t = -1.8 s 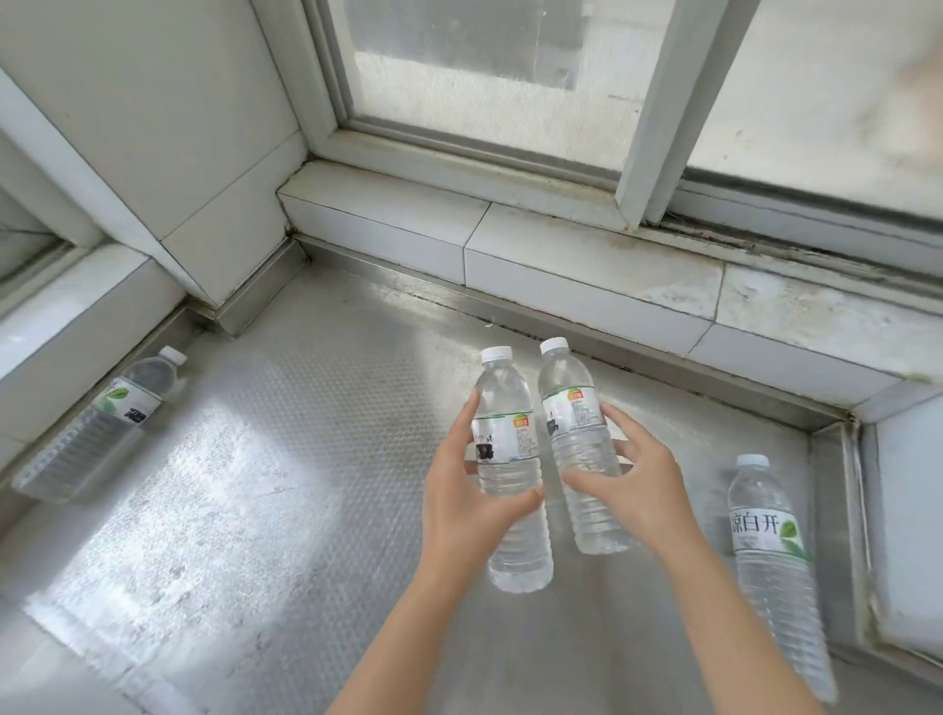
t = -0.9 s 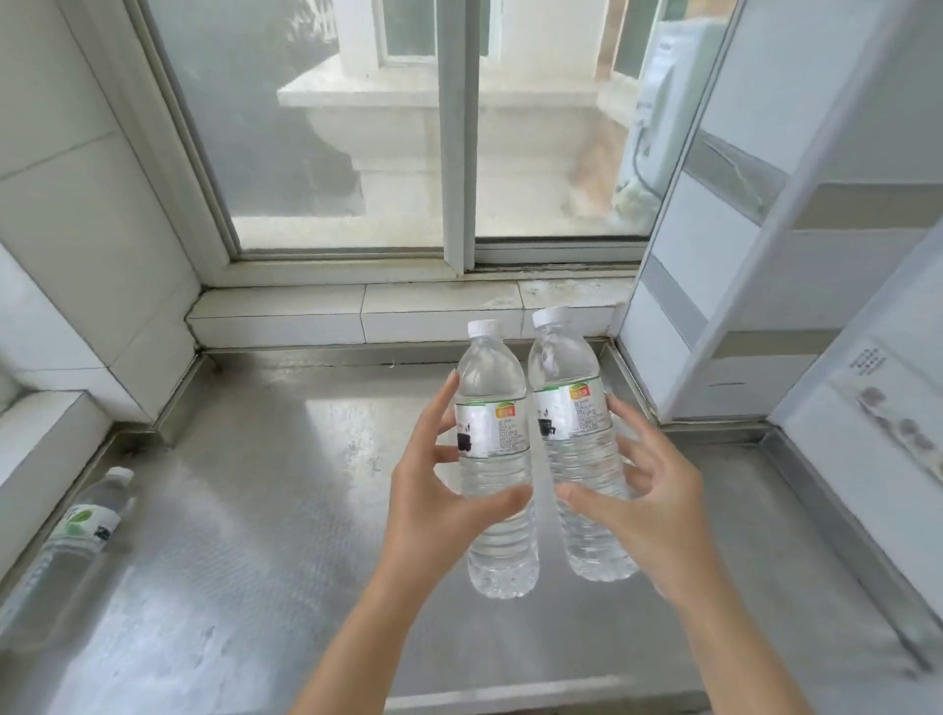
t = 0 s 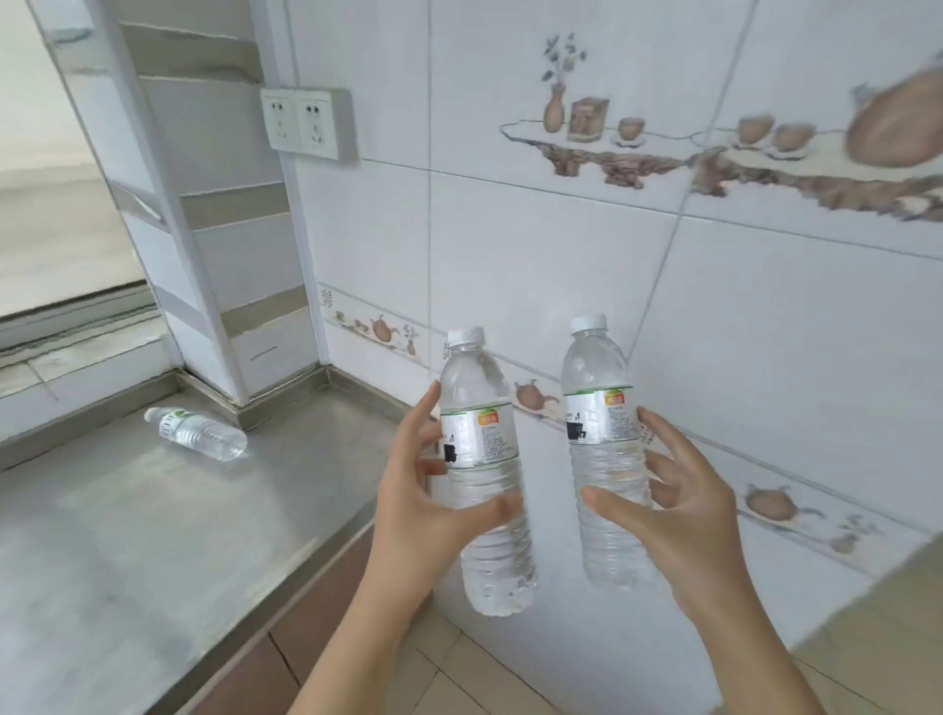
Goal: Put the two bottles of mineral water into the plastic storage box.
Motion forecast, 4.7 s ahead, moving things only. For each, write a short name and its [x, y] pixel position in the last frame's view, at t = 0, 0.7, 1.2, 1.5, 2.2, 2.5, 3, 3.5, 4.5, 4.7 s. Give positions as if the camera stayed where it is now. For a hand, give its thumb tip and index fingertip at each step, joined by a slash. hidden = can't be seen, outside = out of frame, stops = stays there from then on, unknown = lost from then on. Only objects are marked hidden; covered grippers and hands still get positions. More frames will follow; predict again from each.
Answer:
clear water bottle with white cap and label: [485, 472] outside outside outside outside outside outside outside outside outside
clear water bottle with white cap and label: [606, 451] outside outside outside outside outside outside outside outside outside
left hand: [524, 509]/[452, 388] outside outside outside outside outside outside outside outside outside
right hand: [585, 507]/[631, 412] outside outside outside unknown

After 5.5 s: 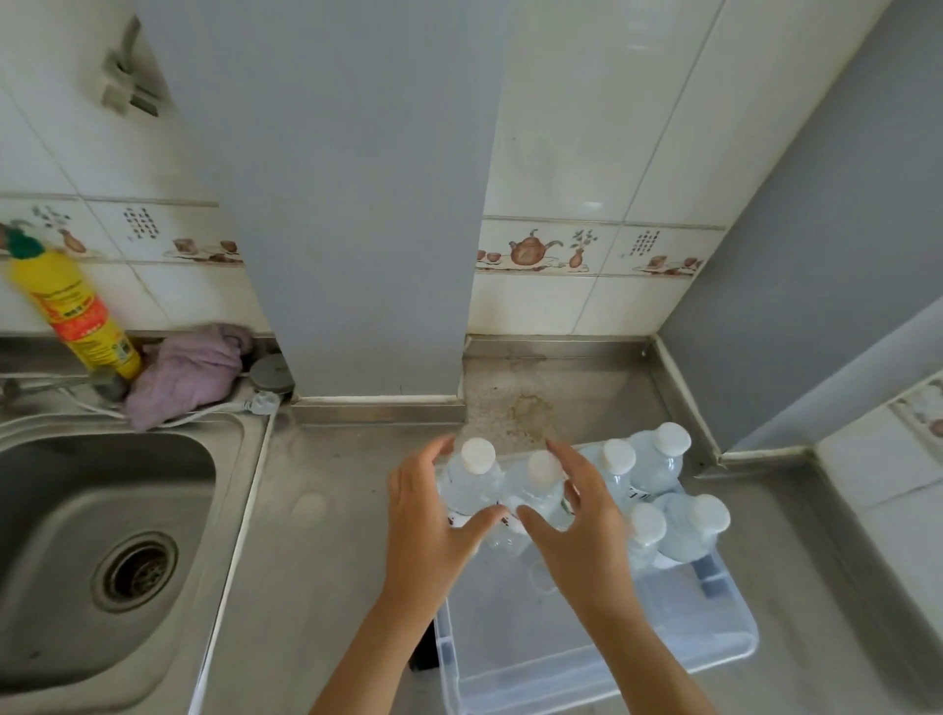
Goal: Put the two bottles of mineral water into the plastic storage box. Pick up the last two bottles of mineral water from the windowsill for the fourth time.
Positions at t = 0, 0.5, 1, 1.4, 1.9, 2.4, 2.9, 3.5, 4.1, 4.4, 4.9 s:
clear water bottle with white cap and label: [471, 494] [521, 582] hidden hidden hidden hidden hidden hidden hidden hidden hidden
clear water bottle with white cap and label: [536, 504] [582, 536] hidden hidden hidden hidden hidden hidden hidden hidden hidden
left hand: [509, 508]/[457, 444] [741, 612]/[725, 530] unknown
right hand: [516, 511]/[545, 443] [877, 704]/[884, 609] unknown

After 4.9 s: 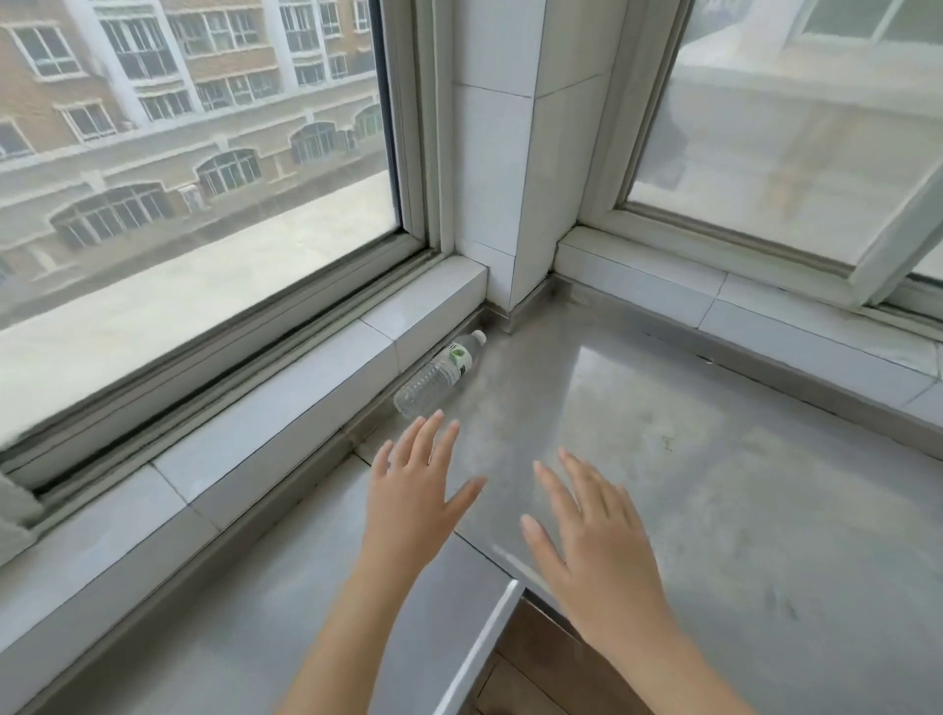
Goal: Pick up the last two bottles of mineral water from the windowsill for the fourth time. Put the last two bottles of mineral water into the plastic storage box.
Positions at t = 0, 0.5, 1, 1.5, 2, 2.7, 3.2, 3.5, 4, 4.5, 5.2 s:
clear water bottle with green leaf label: [439, 376] [446, 366] [496, 386] [685, 441] [878, 494] [897, 494] outside outside outside hidden hidden
left hand: [479, 475]/[450, 436] [445, 421]/[443, 381] [501, 407]/[483, 380] [709, 456]/[689, 435] [916, 515]/[863, 479] [926, 520]/[875, 469] outside/[934, 454] outside outside unknown
right hand: [531, 510]/[540, 475] [509, 397]/[518, 387] [551, 392]/[562, 377] [784, 450]/[794, 433] outside outside outside outside unknown

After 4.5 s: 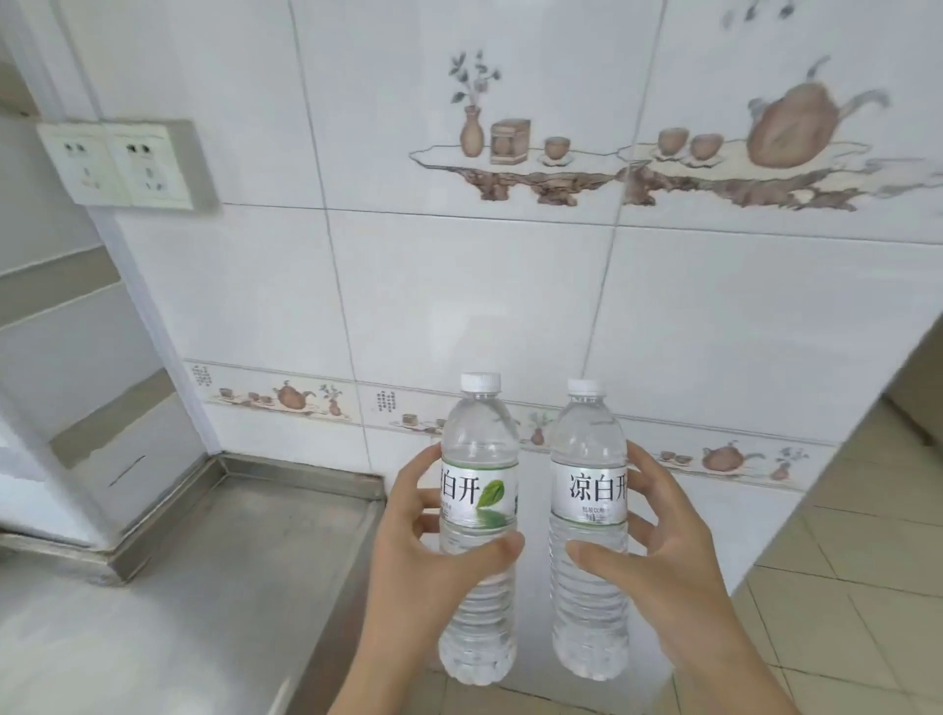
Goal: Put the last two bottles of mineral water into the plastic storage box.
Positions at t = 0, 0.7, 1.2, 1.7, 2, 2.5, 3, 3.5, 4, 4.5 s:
clear water bottle with green leaf label: [479, 529] outside outside outside outside outside outside outside outside outside
clear water bottle with green leaf label: [589, 528] outside outside outside outside outside outside outside outside outside
left hand: [525, 557]/[455, 447] outside outside outside outside outside outside outside outside outside
right hand: [568, 559]/[615, 449] outside outside outside outside outside outside outside outside outside

